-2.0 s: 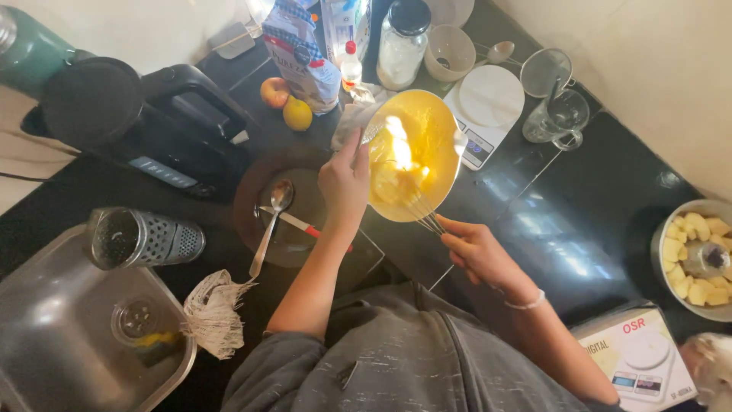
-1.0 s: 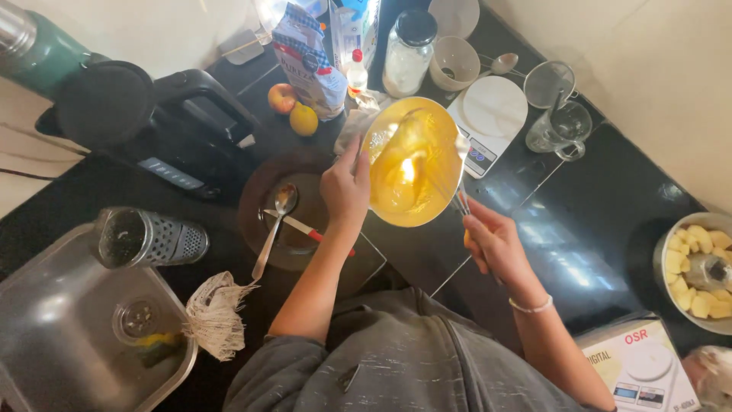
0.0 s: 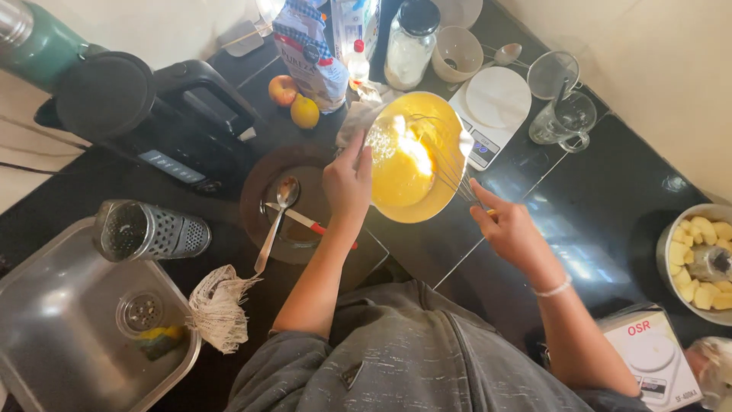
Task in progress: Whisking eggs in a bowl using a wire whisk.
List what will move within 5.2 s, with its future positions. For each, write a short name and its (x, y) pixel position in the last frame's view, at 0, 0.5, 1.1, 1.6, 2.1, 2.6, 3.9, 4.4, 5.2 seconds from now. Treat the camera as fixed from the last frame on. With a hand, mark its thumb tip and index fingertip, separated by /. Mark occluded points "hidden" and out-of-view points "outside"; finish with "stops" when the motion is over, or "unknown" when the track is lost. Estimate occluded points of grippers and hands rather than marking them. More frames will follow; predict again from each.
metal wire whisk: (460, 185) (447, 204) (457, 191) (424, 217) (426, 213) (453, 188) (419, 215) (432, 201) (450, 190)
right hand: (478, 212)/(473, 184) (470, 223)/(454, 203) (473, 215)/(463, 193) (447, 237)/(434, 219) (438, 235)/(432, 214) (468, 214)/(462, 190) (434, 239)/(426, 215) (442, 233)/(439, 208) (460, 211)/(455, 188)

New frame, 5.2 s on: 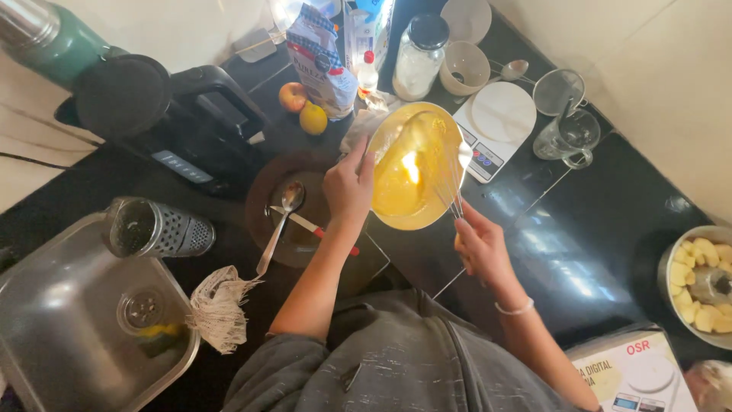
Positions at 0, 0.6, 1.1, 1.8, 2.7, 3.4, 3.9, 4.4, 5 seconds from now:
metal wire whisk: (453, 201) (443, 200) (449, 202) (417, 226) (420, 224) (450, 199) (444, 205) (417, 225) (432, 215)
right hand: (462, 222)/(457, 199) (452, 228)/(450, 202) (462, 227)/(454, 203) (429, 248)/(422, 224) (436, 246)/(427, 225) (460, 224)/(455, 200) (456, 229)/(446, 206) (440, 244)/(427, 225) (452, 234)/(440, 213)

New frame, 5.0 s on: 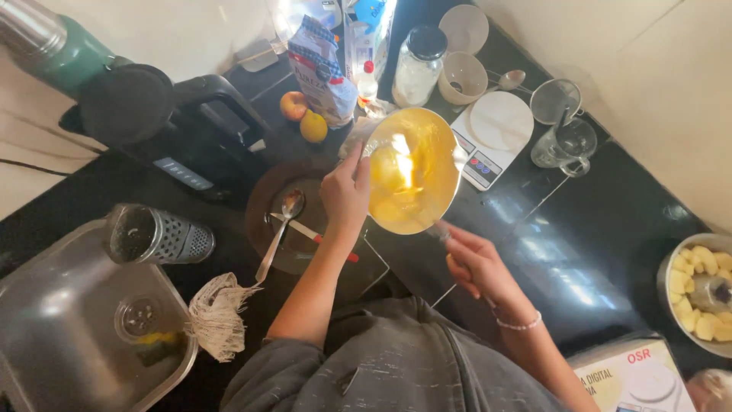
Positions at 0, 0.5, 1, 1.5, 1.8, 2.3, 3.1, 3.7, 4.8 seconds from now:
white mixing bowl: (412, 171) (414, 172) (412, 171) (408, 169) (411, 170) (416, 180) (417, 189) (423, 184) (419, 192)
metal wire whisk: (432, 222) (417, 231) (422, 225) (433, 224) (470, 219) (468, 233) (448, 193) (378, 190) (396, 218)
left hand: (367, 161)/(361, 144) (371, 162)/(365, 143) (369, 161)/(362, 141) (361, 163)/(354, 142) (363, 168)/(355, 151) (362, 173)/(357, 160) (366, 173)/(362, 162) (337, 171)/(358, 203) (345, 191)/(367, 222)
right hand: (452, 241)/(440, 220) (435, 256)/(425, 233) (432, 249)/(425, 227) (452, 246)/(440, 222) (488, 240)/(473, 207) (488, 254)/(472, 220) (446, 174)/(470, 197) (481, 182)/(478, 187) (467, 225)/(457, 238)

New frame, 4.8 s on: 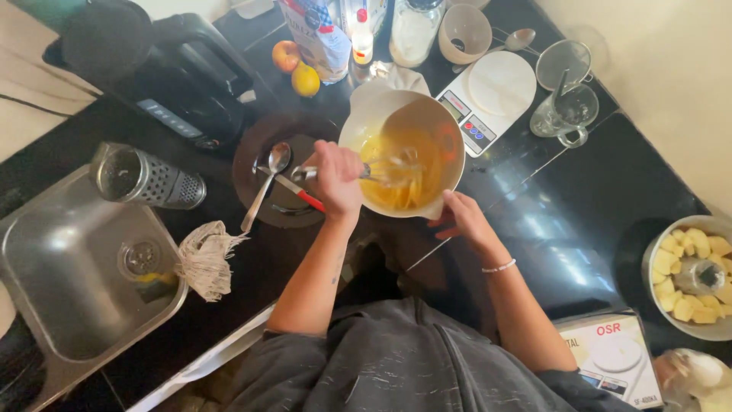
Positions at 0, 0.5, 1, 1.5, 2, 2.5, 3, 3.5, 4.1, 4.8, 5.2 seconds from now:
metal wire whisk: (364, 173) (336, 160) (346, 159) (348, 148) (339, 141) (357, 155) (362, 162) (357, 150) (356, 161) (343, 139) (359, 159)
left hand: (312, 142)/(335, 176) (305, 121)/(317, 161) (312, 116)/(323, 152) (311, 117)/(326, 150) (278, 109)/(302, 144) (330, 107)/(337, 149) (330, 120)/(338, 156) (322, 118)/(336, 152) (320, 119)/(331, 156) (285, 115)/(311, 147) (318, 124)/(334, 156)
right hand: (447, 190)/(438, 203) (446, 179)/(436, 210) (443, 191)/(425, 220) (433, 185)/(422, 197) (453, 171)/(450, 179) (478, 149)/(468, 158) (464, 186)/(459, 189) (415, 218)/(410, 212) (410, 219)/(407, 212) (395, 225)/(394, 216) (388, 223)/(390, 213)

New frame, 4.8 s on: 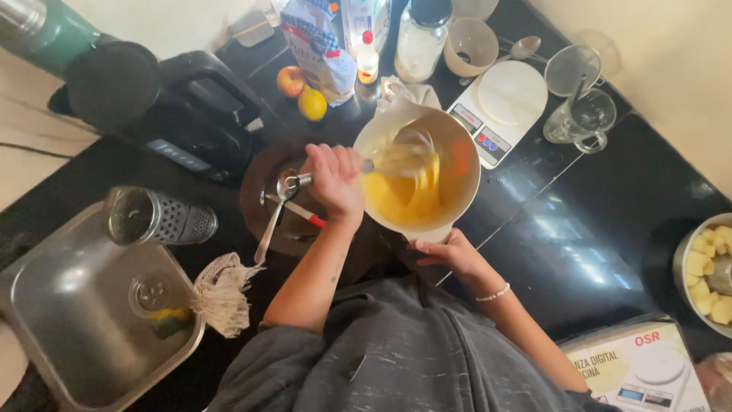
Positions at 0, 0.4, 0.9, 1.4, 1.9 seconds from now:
metal wire whisk: (364, 166) (381, 185) (372, 168) (382, 166) (381, 181)
left hand: (304, 146)/(331, 176) (336, 152)/(355, 183) (328, 141)/(347, 175) (330, 133)/(348, 173) (341, 160)/(346, 187)

